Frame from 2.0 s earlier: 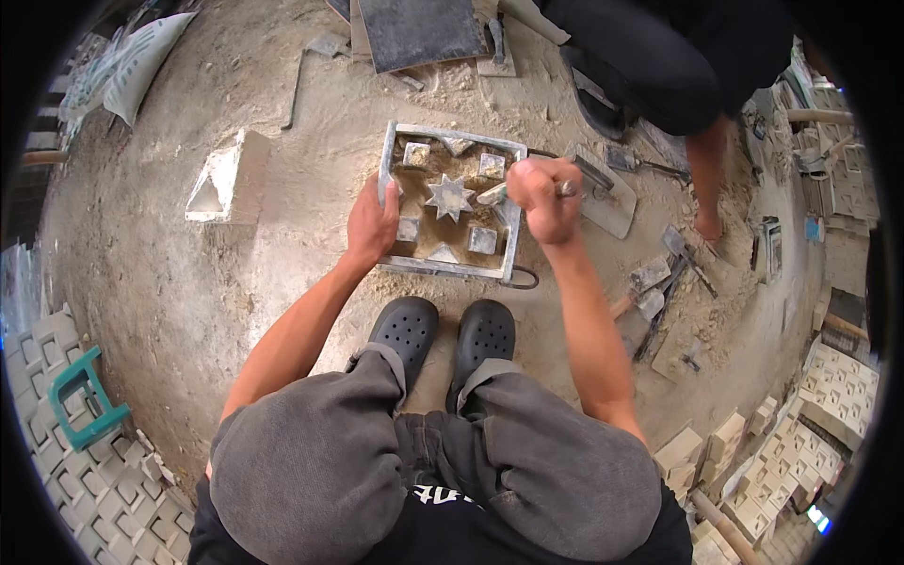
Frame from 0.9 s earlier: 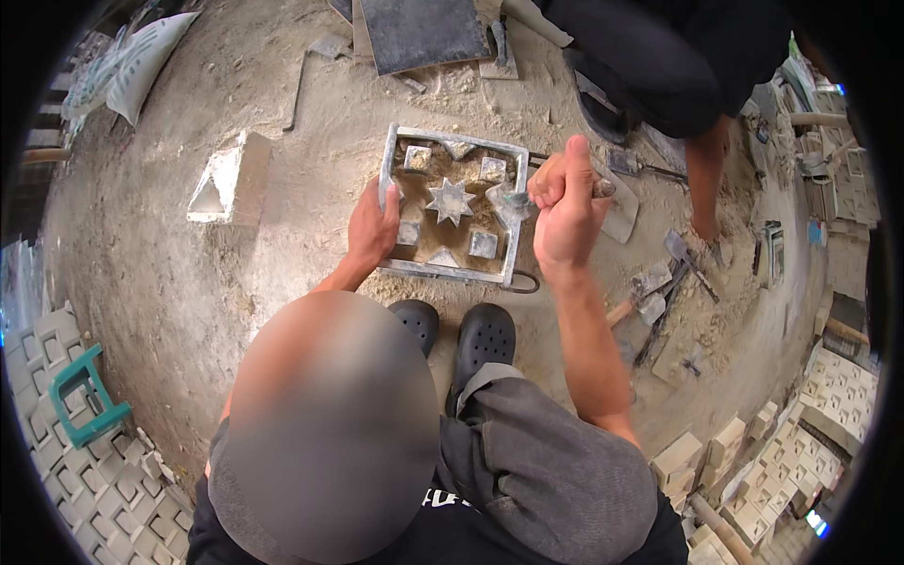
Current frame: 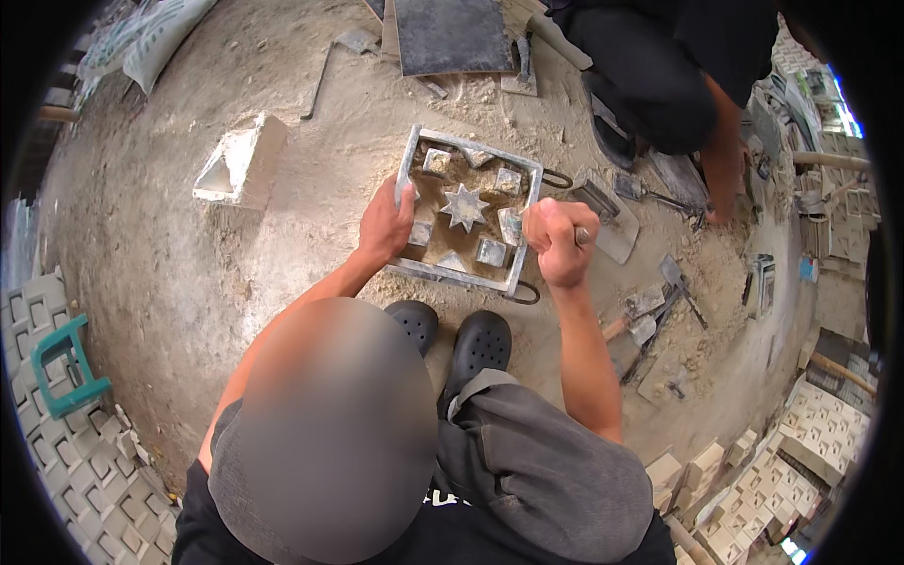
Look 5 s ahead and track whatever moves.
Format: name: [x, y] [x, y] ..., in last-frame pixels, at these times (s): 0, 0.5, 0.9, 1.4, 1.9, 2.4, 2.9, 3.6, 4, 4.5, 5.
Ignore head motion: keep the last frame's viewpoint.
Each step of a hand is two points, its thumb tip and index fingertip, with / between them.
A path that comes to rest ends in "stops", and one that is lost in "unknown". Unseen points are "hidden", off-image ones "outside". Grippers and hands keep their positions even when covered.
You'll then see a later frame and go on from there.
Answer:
right hand: [541, 206]/[543, 242] [532, 215]/[544, 244] [515, 231]/[539, 253] [534, 205]/[548, 237] [523, 205]/[535, 236] [523, 213]/[540, 241] [532, 223]/[546, 251] [559, 200]/[556, 242] [534, 201]/[536, 235] [523, 208]/[519, 235] [535, 200]/[529, 231]

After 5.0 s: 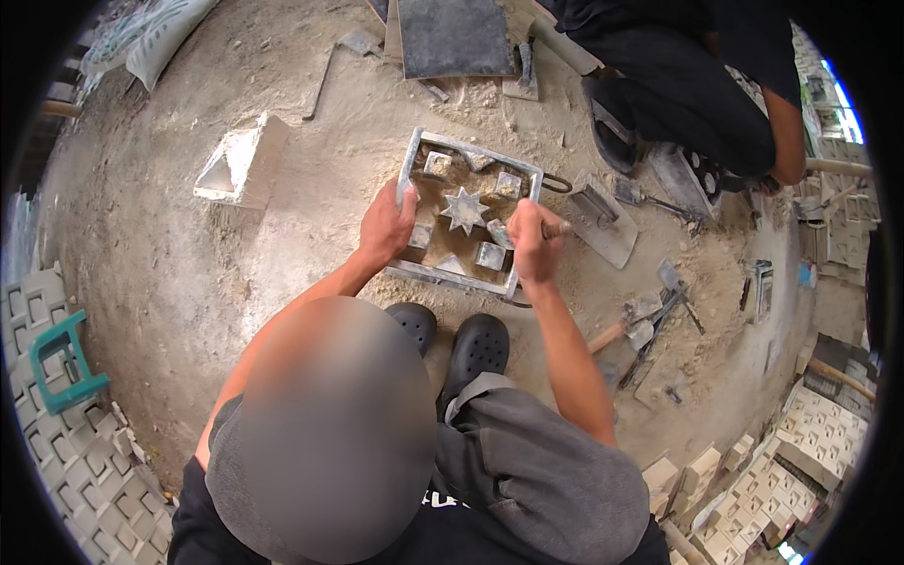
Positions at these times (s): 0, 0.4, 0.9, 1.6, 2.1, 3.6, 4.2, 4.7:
paintbrush with green-wrapped handle: [521, 232] [529, 212] [521, 195] [536, 194] [526, 199] [517, 208] [521, 198] [527, 192]
right hand: [529, 203]/[523, 233] [548, 176]/[539, 212] [525, 162]/[532, 199] [566, 140]/[559, 191] [539, 146]/[537, 187] [545, 168]/[538, 212] [538, 156]/[531, 193] [560, 146]/[543, 190]

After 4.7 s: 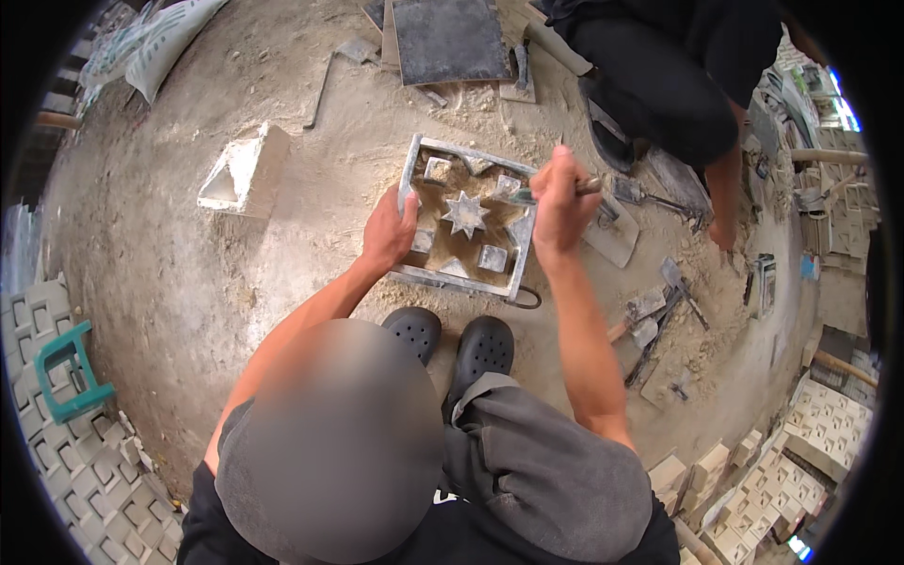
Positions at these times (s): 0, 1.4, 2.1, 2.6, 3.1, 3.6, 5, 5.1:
paintbrush with green-wrapped handle: [534, 195] [548, 175] [534, 192] [541, 203] [525, 211] [527, 207] [522, 241] [531, 235]
right hand: [565, 149]/[549, 193] [547, 127]/[539, 179] [522, 159]/[525, 198] [532, 183]/[543, 215] [510, 189]/[530, 217] [511, 189]/[524, 217] [513, 218]/[524, 245] [531, 206]/[539, 237]

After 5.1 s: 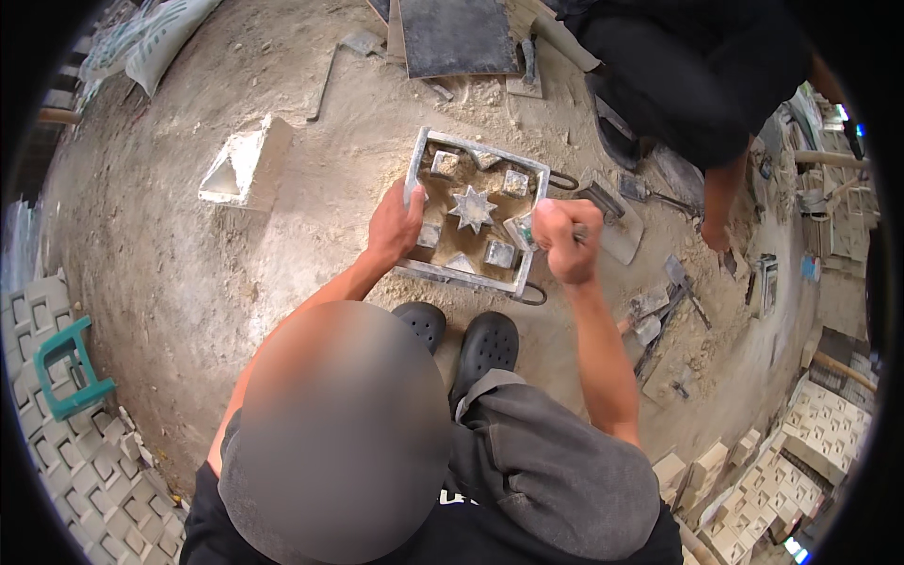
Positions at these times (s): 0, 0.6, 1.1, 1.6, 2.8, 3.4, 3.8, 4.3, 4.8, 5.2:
paintbrush with green-wrapped handle: [540, 232] [591, 180] [592, 173] [566, 173] [581, 186] [584, 185] [581, 184] [541, 199] [535, 199] [571, 160]
right hand: [540, 202]/[547, 234] [658, 137]/[633, 181] [627, 116]/[611, 166] [572, 124]/[565, 163] [625, 144]/[603, 175] [615, 141]/[593, 174] [624, 130]/[601, 172] [565, 148]/[556, 194] [552, 167]/[537, 192] [613, 100]/[610, 157]

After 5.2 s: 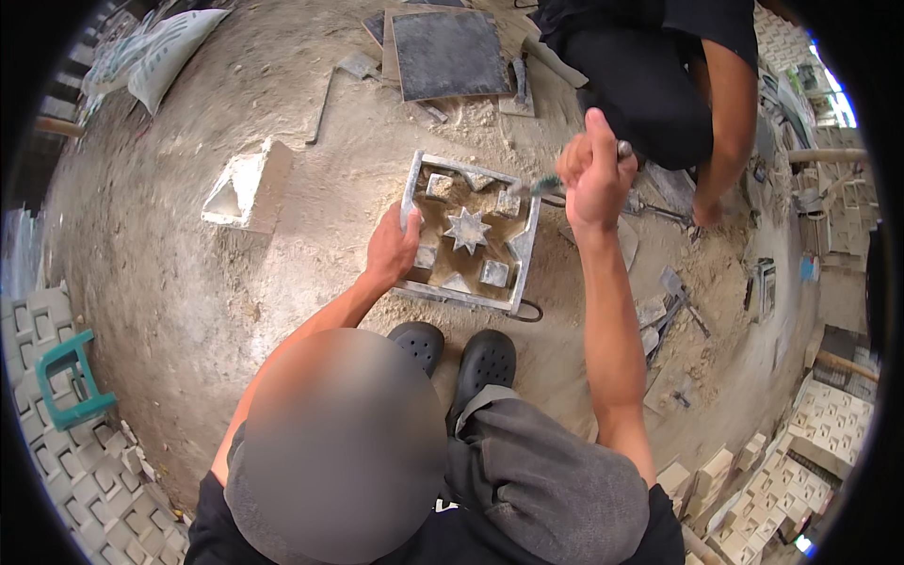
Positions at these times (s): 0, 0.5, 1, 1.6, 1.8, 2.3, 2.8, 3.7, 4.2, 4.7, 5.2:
paintbrush with green-wrapped handle: [557, 179] [551, 172] [542, 180] [545, 170] [546, 181] [530, 170] [527, 172] [520, 179] [545, 182] [564, 195] [545, 196]
right hand: [596, 118]/[595, 175] [587, 110]/[581, 166] [566, 135]/[549, 177] [565, 112]/[565, 156] [569, 130]/[557, 170] [533, 124]/[535, 167] [526, 126]/[533, 166] [532, 126]/[530, 169] [567, 132]/[556, 171] [608, 143]/[595, 187] [551, 150]/[553, 187]

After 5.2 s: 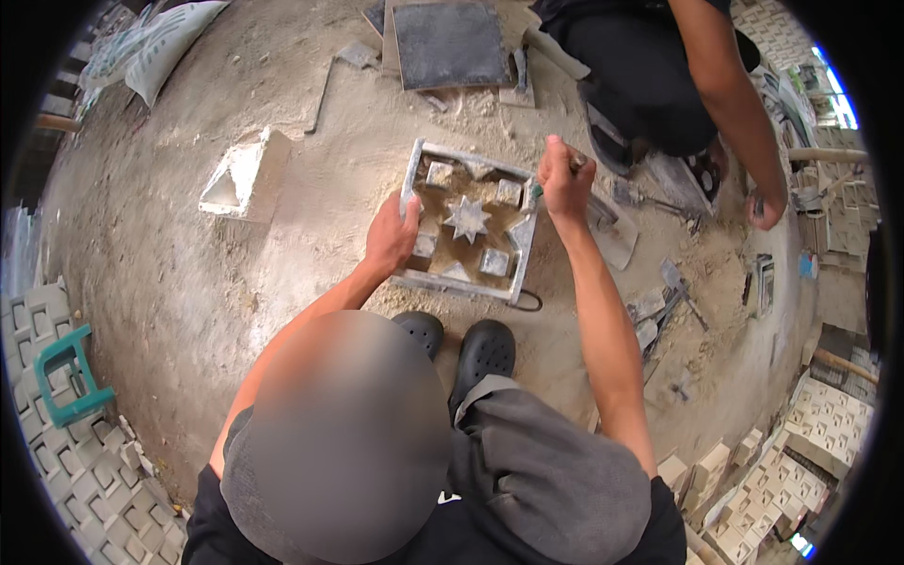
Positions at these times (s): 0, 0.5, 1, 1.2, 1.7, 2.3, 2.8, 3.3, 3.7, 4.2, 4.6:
paintbrush with green-wrapped handle: [547, 184] [550, 181] [558, 183] [538, 172] [510, 170] [498, 186] [571, 185] [538, 212] [548, 211] [530, 205] [526, 204]
right hand: [553, 138]/[554, 175] [568, 138]/[559, 176] [574, 129]/[576, 170] [566, 109]/[559, 161] [519, 112]/[515, 157] [488, 148]/[500, 182] [636, 142]/[610, 200] [553, 182]/[552, 218] [550, 180]/[551, 213] [534, 175]/[536, 207] [541, 165]/[540, 199]

